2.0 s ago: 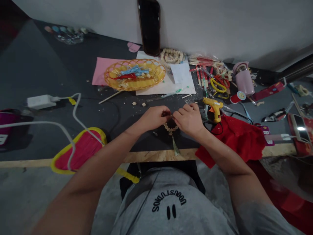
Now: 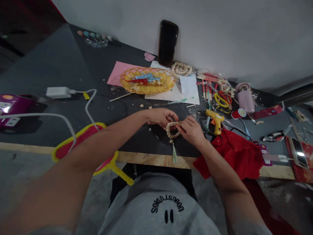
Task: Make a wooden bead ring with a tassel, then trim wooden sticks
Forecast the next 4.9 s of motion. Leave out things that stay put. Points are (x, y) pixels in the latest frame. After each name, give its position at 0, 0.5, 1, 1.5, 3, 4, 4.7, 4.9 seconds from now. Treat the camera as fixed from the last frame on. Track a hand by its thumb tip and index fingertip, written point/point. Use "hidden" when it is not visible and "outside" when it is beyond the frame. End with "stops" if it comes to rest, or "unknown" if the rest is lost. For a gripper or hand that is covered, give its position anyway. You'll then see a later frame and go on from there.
left hand: (173, 130)/(177, 122) (172, 126)/(176, 123) (167, 122)/(175, 123) (167, 121)/(171, 122) (165, 118)/(167, 119) (170, 115)/(172, 112) (164, 113)/(170, 109) (163, 112)/(166, 110)
right hand: (177, 126)/(178, 129) (176, 126)/(178, 129) (177, 125)/(176, 127) (178, 124)/(175, 126) (177, 118)/(175, 120) (174, 119)/(172, 119) (177, 116)/(174, 115) (180, 112)/(177, 108)

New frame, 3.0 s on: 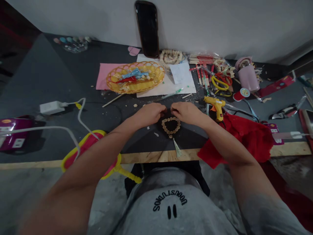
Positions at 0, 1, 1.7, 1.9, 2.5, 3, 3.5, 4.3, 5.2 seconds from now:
left hand: (161, 113)/(164, 114) (166, 110)/(168, 106) (159, 108)/(165, 103) (158, 108)/(162, 105) (161, 106)/(162, 106) (164, 111)/(169, 108) (167, 106)/(168, 107) (172, 107)/(171, 107) (172, 107)/(168, 106)
right hand: (173, 112)/(172, 113) (170, 113)/(169, 113) (172, 109)/(170, 109) (176, 104)/(171, 101) (181, 112)/(179, 113) (176, 107)/(174, 107) (175, 106)/(175, 107) (174, 104)/(174, 106) (172, 106)/(171, 108)

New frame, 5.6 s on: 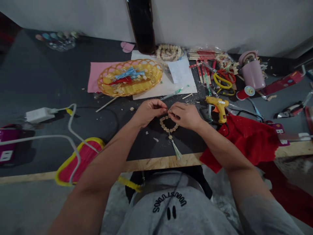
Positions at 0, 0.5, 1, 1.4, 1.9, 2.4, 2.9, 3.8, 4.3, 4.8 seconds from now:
left hand: (170, 112)/(165, 109) (166, 110)/(168, 108) (166, 107)/(168, 107) (163, 107)/(165, 109) (160, 107)/(161, 109) (160, 107)/(161, 109) (163, 107)/(162, 108) (169, 109)/(166, 99) (170, 109)/(170, 109) (170, 110)/(171, 111)
right hand: (171, 113)/(170, 115) (171, 112)/(170, 115) (170, 109)/(169, 109) (176, 114)/(174, 116) (178, 120)/(177, 121) (178, 124)/(178, 125) (177, 116)/(176, 117) (173, 105)/(169, 100) stops

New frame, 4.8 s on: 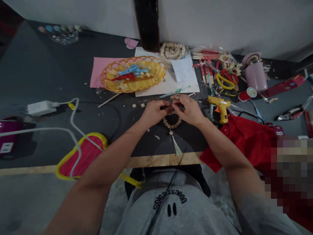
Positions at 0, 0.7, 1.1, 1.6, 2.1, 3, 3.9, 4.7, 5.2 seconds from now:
left hand: (172, 108)/(173, 109) (173, 106)/(172, 108) (172, 106)/(171, 107) (172, 108)/(172, 107) (172, 107)/(170, 107) (170, 108)/(167, 106) (168, 105)/(170, 105) stops
right hand: (174, 105)/(170, 99) (172, 110)/(172, 108) (173, 108)/(173, 109) (174, 108)/(173, 108) (174, 105)/(171, 104) (173, 110)/(171, 109) (175, 106)/(172, 107) (175, 107)/(172, 108) (175, 107)/(173, 109)

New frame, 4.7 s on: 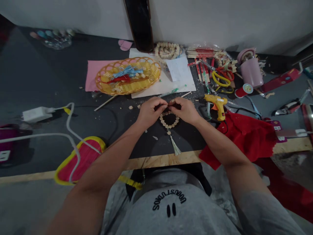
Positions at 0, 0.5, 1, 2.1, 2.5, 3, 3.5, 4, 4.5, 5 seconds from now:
left hand: (166, 106)/(167, 106) (166, 106)/(168, 106) (168, 109)/(168, 109) (169, 109)/(164, 107) (169, 111)/(162, 101) (167, 111)/(163, 101) (166, 109)/(162, 101) stops

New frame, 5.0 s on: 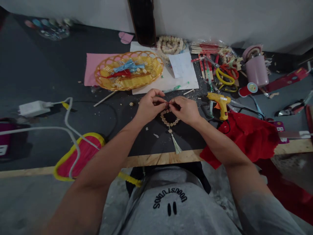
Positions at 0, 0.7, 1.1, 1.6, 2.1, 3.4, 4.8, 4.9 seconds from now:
left hand: (169, 106)/(164, 97) (166, 104)/(168, 103) (167, 104)/(168, 103) (168, 107)/(167, 108) (169, 108)/(168, 107) (167, 106)/(170, 109) (167, 105)/(168, 107) (167, 104)/(168, 107)

